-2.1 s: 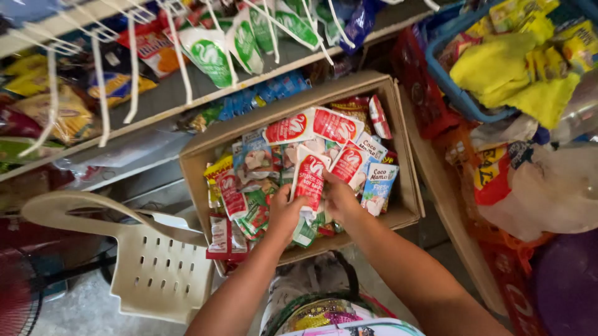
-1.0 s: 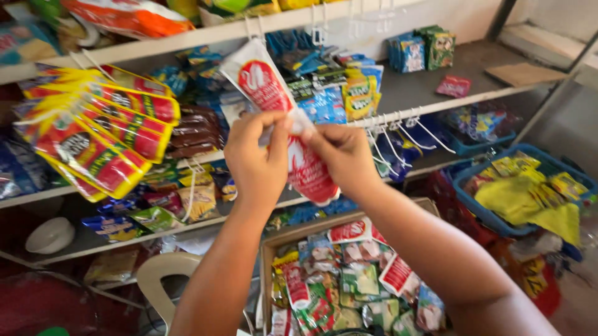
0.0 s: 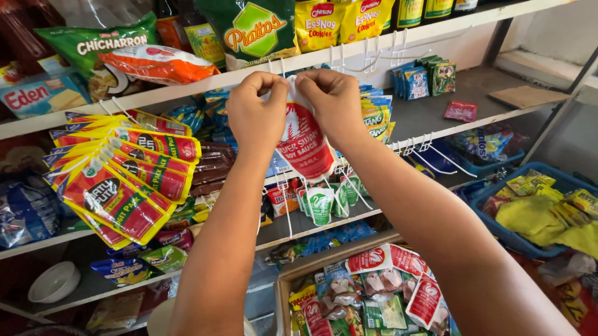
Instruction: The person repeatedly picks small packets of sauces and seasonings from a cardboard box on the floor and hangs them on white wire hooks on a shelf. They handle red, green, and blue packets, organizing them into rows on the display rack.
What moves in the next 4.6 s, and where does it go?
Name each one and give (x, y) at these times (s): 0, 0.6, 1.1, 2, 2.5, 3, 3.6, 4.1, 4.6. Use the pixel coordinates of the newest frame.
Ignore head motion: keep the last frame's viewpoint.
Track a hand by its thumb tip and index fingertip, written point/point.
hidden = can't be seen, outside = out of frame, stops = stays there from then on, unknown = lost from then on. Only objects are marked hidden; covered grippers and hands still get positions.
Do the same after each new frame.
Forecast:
red and white soy sauce pouch: (368, 259) (368, 259) (368, 259) (368, 259) (368, 259) (362, 258) (366, 285) (382, 277) (379, 284)
left hand: (283, 81)/(279, 84) (280, 100)/(275, 101) (278, 93)/(274, 97) (364, 182)/(371, 178) (404, 252)/(406, 248) (374, 277)/(365, 251) (376, 303)/(378, 282) (379, 290)/(382, 268) (382, 281)/(376, 273)
right hand: (300, 80)/(295, 81) (300, 119)/(292, 101) (298, 121)/(288, 97) (355, 181)/(351, 175) (406, 261)/(400, 259) (394, 297)/(390, 293) (387, 298)/(385, 299) (383, 287)/(384, 273) (386, 285)/(384, 279)

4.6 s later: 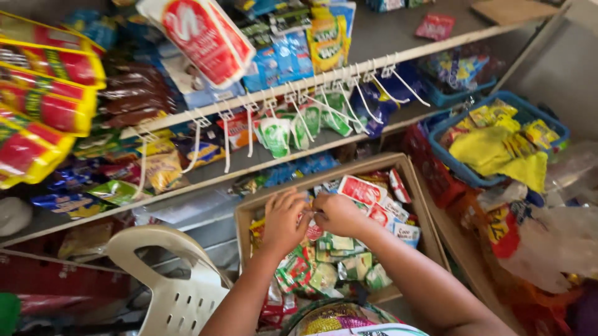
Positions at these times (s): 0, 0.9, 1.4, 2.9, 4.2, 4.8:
red and white soy sauce pouch: (309, 217) (198, 117) (173, 52) (200, 67) (169, 45) (169, 45)
left hand: (311, 214)/(306, 207) (160, 46)/(152, 38) outside outside/(164, 5) (253, 112)/(253, 107) (346, 189)/(346, 184)
right hand: (317, 217)/(317, 212) (197, 45)/(198, 42) outside (197, 12)/(202, 23) (268, 107)/(267, 105) (355, 191)/(351, 191)

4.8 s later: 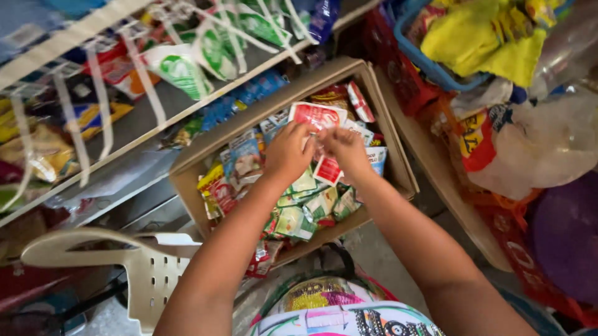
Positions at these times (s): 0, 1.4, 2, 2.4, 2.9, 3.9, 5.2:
red and white soy sauce pouch: (318, 117) (295, 159) (266, 193) (216, 234) outside outside hidden
left hand: (312, 140)/(311, 132) (303, 173)/(284, 164) (251, 186)/(232, 172) (166, 216)/(160, 210) unknown
right hand: (324, 136)/(320, 135) (313, 168)/(313, 161) (269, 169)/(264, 169) (199, 186)/(195, 181) unknown

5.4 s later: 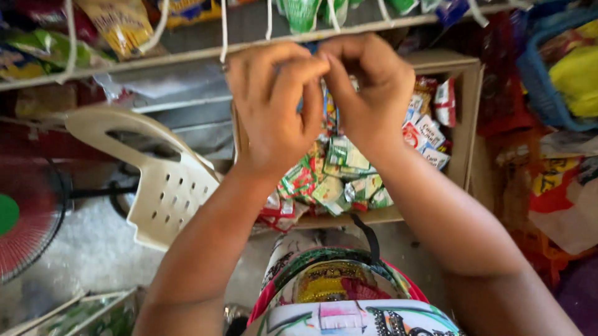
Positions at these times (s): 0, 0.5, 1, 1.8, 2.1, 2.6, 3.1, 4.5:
red and white soy sauce pouch: (275, 157) (263, 144) (267, 158) (333, 155) (348, 135) (378, 118) hidden hidden
left hand: (311, 73)/(320, 63) (275, 154)/(264, 141) (284, 163)/(267, 155) (332, 177)/(324, 169) (350, 167)/(332, 150) outside unknown
right hand: (325, 56)/(331, 54) (314, 152)/(311, 149) (317, 167)/(315, 164) (350, 134)/(342, 135) (371, 110)/(357, 114) (367, 13)/(355, 34) unknown

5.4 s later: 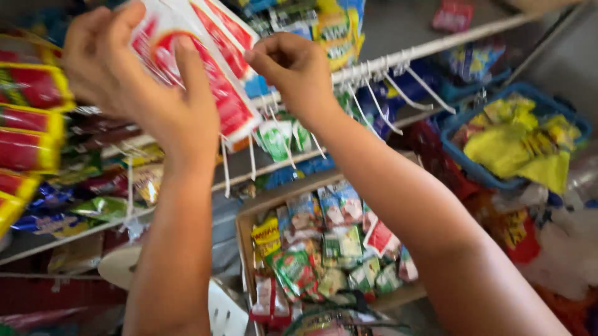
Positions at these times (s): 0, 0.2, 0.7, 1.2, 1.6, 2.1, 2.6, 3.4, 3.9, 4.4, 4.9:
red and white soy sauce pouch: (378, 236) (378, 236) (370, 217) (361, 234) (360, 239) (346, 217) (278, 169) (122, 64) (107, 67) (134, 82) (115, 118)
left hand: (177, 57)/(141, 32) (314, 138)/(315, 135) (365, 217)/(363, 207) (360, 238)/(352, 232) (358, 238)/(348, 234) (344, 203)/(344, 198) (234, 80)/(224, 81) outside outside outside (147, 16)/outside
right hand: (251, 56)/(255, 59) (323, 96)/(321, 94) (382, 205)/(377, 204) (372, 228)/(373, 223) (366, 225)/(363, 227) (342, 205)/(343, 208) (265, 80)/(257, 79) outside outside outside outside

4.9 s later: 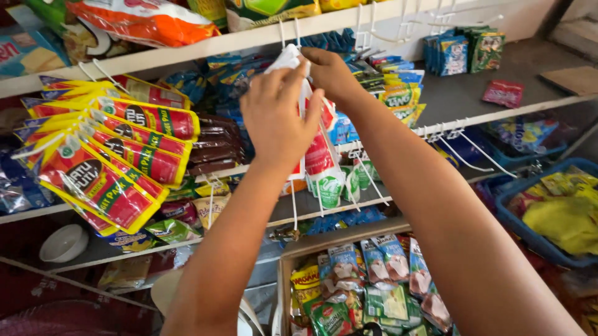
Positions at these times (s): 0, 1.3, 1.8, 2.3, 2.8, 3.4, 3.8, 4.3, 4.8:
red and white soy sauce pouch: (295, 154) (267, 159) (228, 178) (201, 146) (203, 152) (208, 145) (208, 145) hidden hidden
white wire hook: (291, 35) (267, 52) (217, 81) (193, 50) (188, 57) (187, 55) hidden hidden hidden
left hand: (319, 91)/(305, 64) (278, 90)/(271, 84) (220, 113)/(217, 113) (186, 71)/(185, 73) (186, 77)/(184, 75) (203, 111)/(164, 81) (329, 180)/(328, 177) (421, 226)/(425, 220) (399, 263)/(391, 248)
right hand: (301, 58)/(297, 51) (274, 67)/(270, 70) (230, 92)/(231, 95) (209, 63)/(211, 64) (203, 66)/(209, 73) (236, 91)/(235, 84) (330, 172)/(322, 169) (425, 224)/(418, 223) (429, 278)/(424, 277)

